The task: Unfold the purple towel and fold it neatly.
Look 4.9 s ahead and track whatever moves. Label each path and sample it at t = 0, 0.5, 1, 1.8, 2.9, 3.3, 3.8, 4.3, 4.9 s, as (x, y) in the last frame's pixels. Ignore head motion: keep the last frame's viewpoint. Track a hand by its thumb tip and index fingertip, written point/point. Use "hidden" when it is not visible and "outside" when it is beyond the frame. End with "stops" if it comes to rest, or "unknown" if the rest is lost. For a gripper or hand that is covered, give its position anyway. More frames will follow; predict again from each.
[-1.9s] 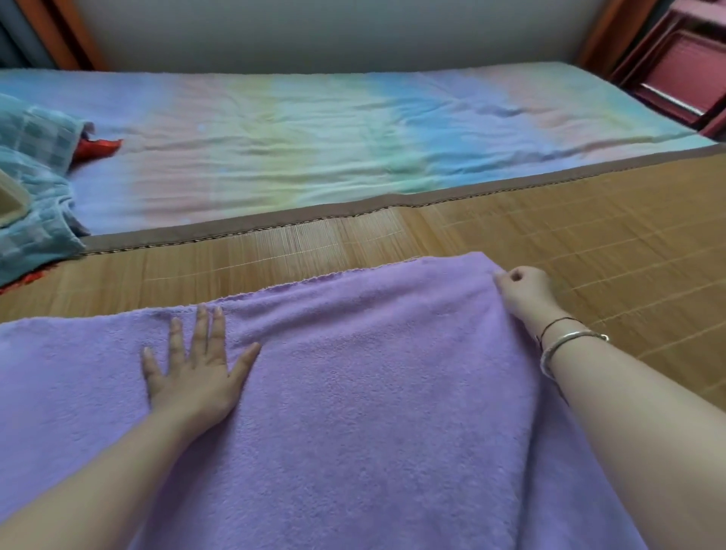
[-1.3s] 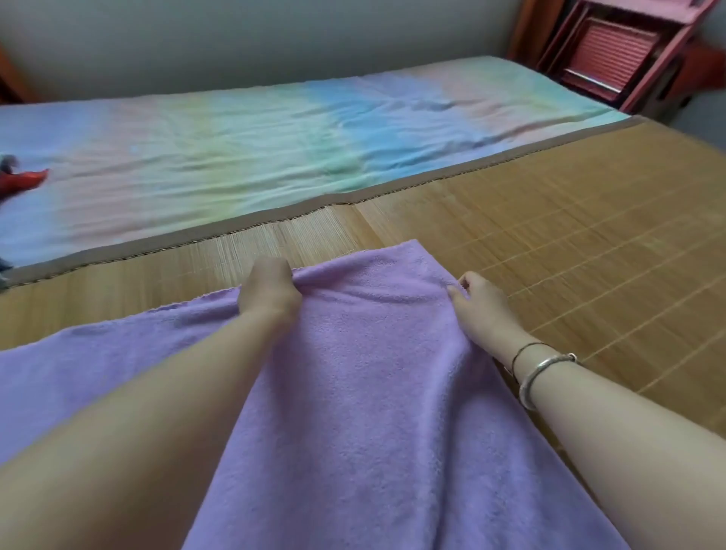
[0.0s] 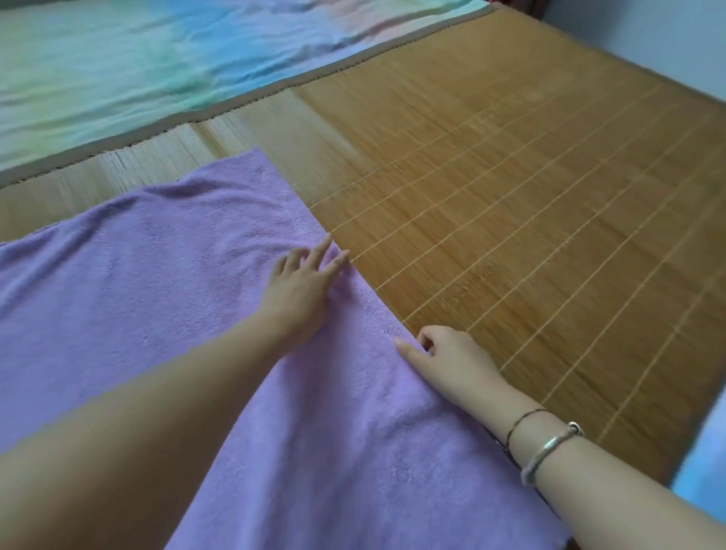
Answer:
purple towel: (216, 329) (248, 401) outside outside outside outside outside outside outside
left hand: (319, 284)/(346, 242) (310, 260)/(325, 245) (2, 377)/(42, 340) outside outside outside outside outside outside
right hand: (395, 334)/(427, 356) (391, 391)/(370, 374) outside outside outside outside outside outside outside

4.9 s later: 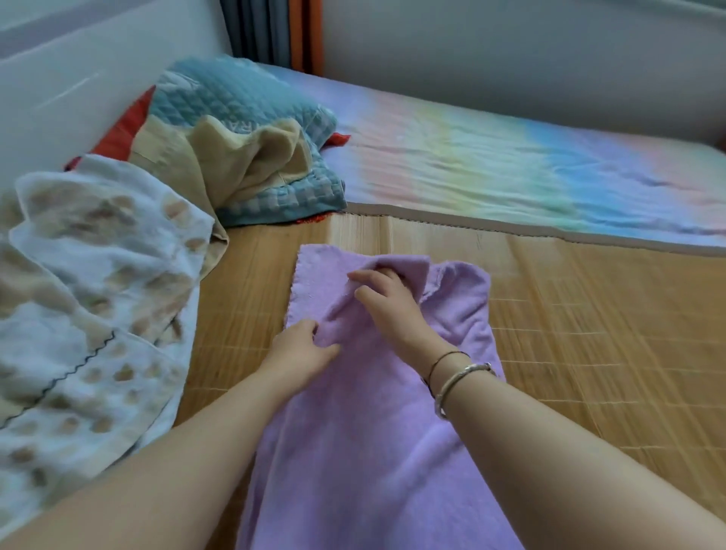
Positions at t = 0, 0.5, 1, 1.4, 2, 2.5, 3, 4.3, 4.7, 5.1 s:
purple towel: (380, 403) (369, 384) (380, 413) (387, 442) (409, 509) (416, 482) (361, 548) outside outside outside
left hand: (336, 342)/(315, 345) (298, 318)/(276, 323) (300, 340)/(276, 333) (416, 418)/(412, 372) (532, 514)/(514, 454) (515, 469)/(507, 428) (348, 419)/(393, 403) outside outside outside
right hand: (356, 288)/(338, 275) (335, 289)/(328, 268) (449, 337)/(479, 320) (483, 414)/(500, 418) outside outside outside outside outside outside

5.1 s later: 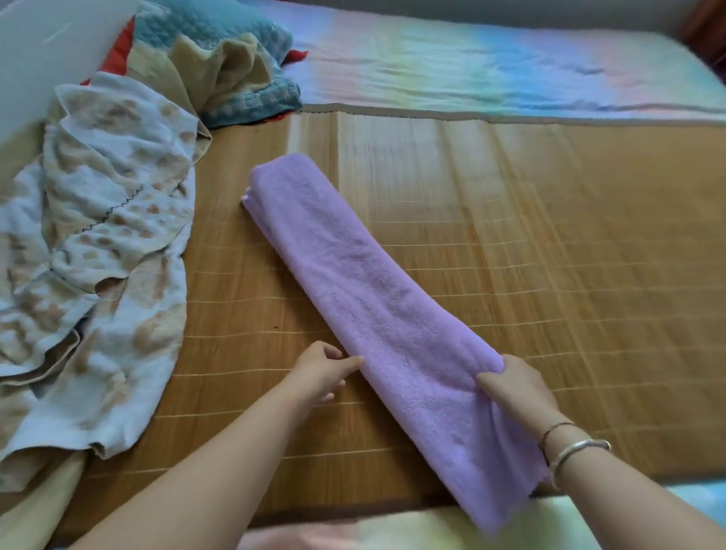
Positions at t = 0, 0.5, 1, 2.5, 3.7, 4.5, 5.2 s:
purple towel: (386, 312) (386, 320) (396, 320) (372, 335) (380, 344) outside hidden
left hand: (365, 352)/(343, 353) (387, 301)/(354, 322) (381, 278)/(377, 278) (366, 322)/(345, 342) (360, 302)/(332, 309) unknown
right hand: (485, 381)/(492, 383) (442, 324)/(453, 312) (406, 264)/(402, 285) (421, 323)/(423, 345) (400, 310)/(415, 313) unknown

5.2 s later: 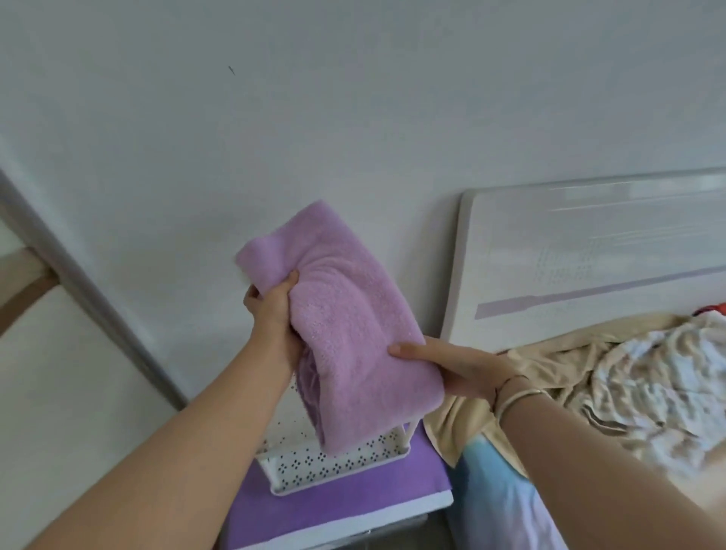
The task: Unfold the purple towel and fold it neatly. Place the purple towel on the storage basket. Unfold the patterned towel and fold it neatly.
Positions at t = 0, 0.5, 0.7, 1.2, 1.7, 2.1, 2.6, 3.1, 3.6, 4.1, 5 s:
purple towel: (346, 329) (327, 383) (338, 392) (325, 391) (332, 394) (326, 381) (326, 381) (326, 381) hidden hidden hidden
white and tan floral patterned towel: (664, 391) (664, 391) (664, 391) (664, 391) (664, 391) (664, 391) (664, 391) (664, 391) (664, 391) (649, 409) outside
left hand: (304, 276)/(274, 277) (278, 383)/(253, 387) (299, 404)/(263, 400) (264, 395)/(245, 398) (265, 384)/(257, 349) (308, 371)/(296, 341) (456, 335)/(449, 314) (608, 387)/(596, 385) (600, 386)/(595, 385) (606, 373)/(604, 372) outside
right hand: (387, 353)/(382, 346) (367, 331)/(371, 324) (374, 328)/(384, 305) (379, 338)/(405, 330) (383, 342)/(397, 314) (360, 358)/(368, 332) (508, 336)/(528, 313) (675, 438)/(665, 433) (647, 407)/(632, 409) (697, 373)/(683, 364) outside

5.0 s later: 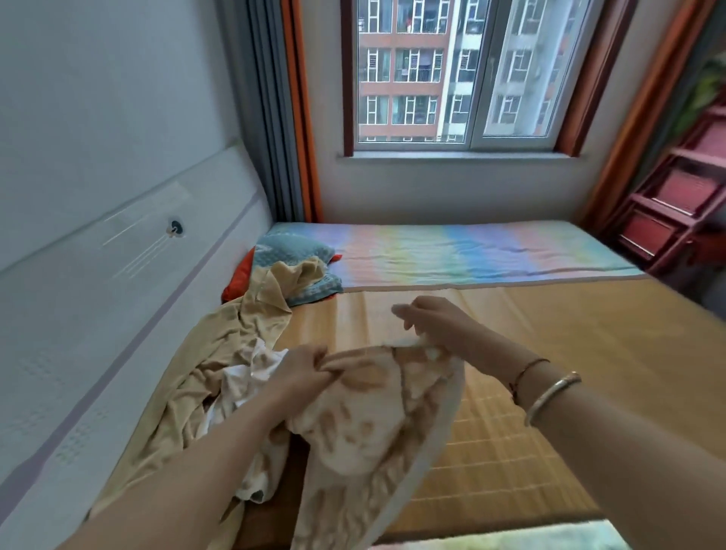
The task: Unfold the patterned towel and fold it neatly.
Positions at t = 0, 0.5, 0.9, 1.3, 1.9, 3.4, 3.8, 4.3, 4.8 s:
white and tan floral patterned towel: (335, 425) (650, 435) (601, 389) (603, 381) (690, 367) (572, 252) (574, 263) (553, 346) (553, 355)
left hand: (341, 366)/(319, 373) (640, 363)/(601, 343) (516, 319)/(511, 328) (579, 322)/(557, 320) (619, 317)/(620, 330) (574, 184)/(586, 183) (616, 216)/(617, 229) (601, 391)/(603, 389) (604, 407)/(611, 410)
right hand: (390, 307)/(404, 327) (633, 317)/(634, 327) (648, 286)/(660, 290) (674, 325)/(671, 313) outside (648, 200)/(633, 190) (693, 231)/(672, 221) (720, 391)/(703, 394) outside/(706, 395)

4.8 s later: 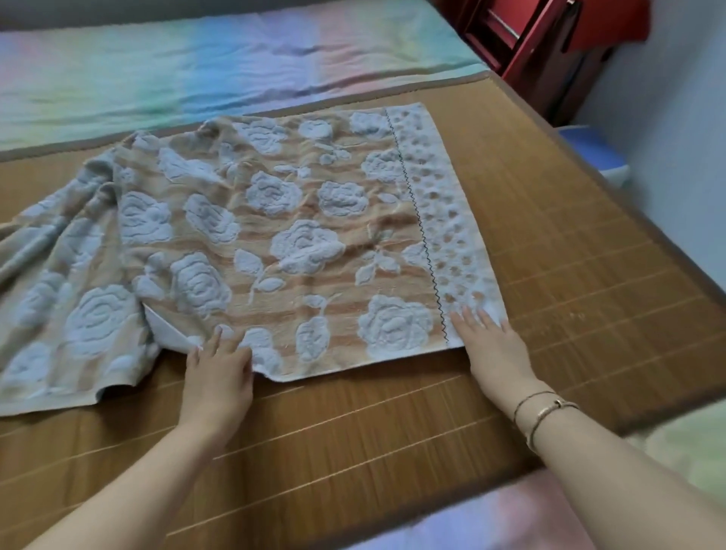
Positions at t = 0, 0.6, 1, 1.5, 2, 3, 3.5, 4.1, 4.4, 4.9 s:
white and tan floral patterned towel: (244, 255) (268, 274) (268, 274) (268, 274) (214, 282) (224, 279) (101, 317) (41, 365) (34, 366) outside
left hand: (248, 366)/(248, 375) (318, 416)/(315, 423) (294, 435)/(306, 418) (10, 506)/(1, 452) outside outside outside outside outside outside
right hand: (482, 339)/(454, 299) (480, 339)/(493, 313) (403, 343)/(418, 310) (94, 450)/(88, 410) outside (25, 406)/(32, 373) outside outside outside outside

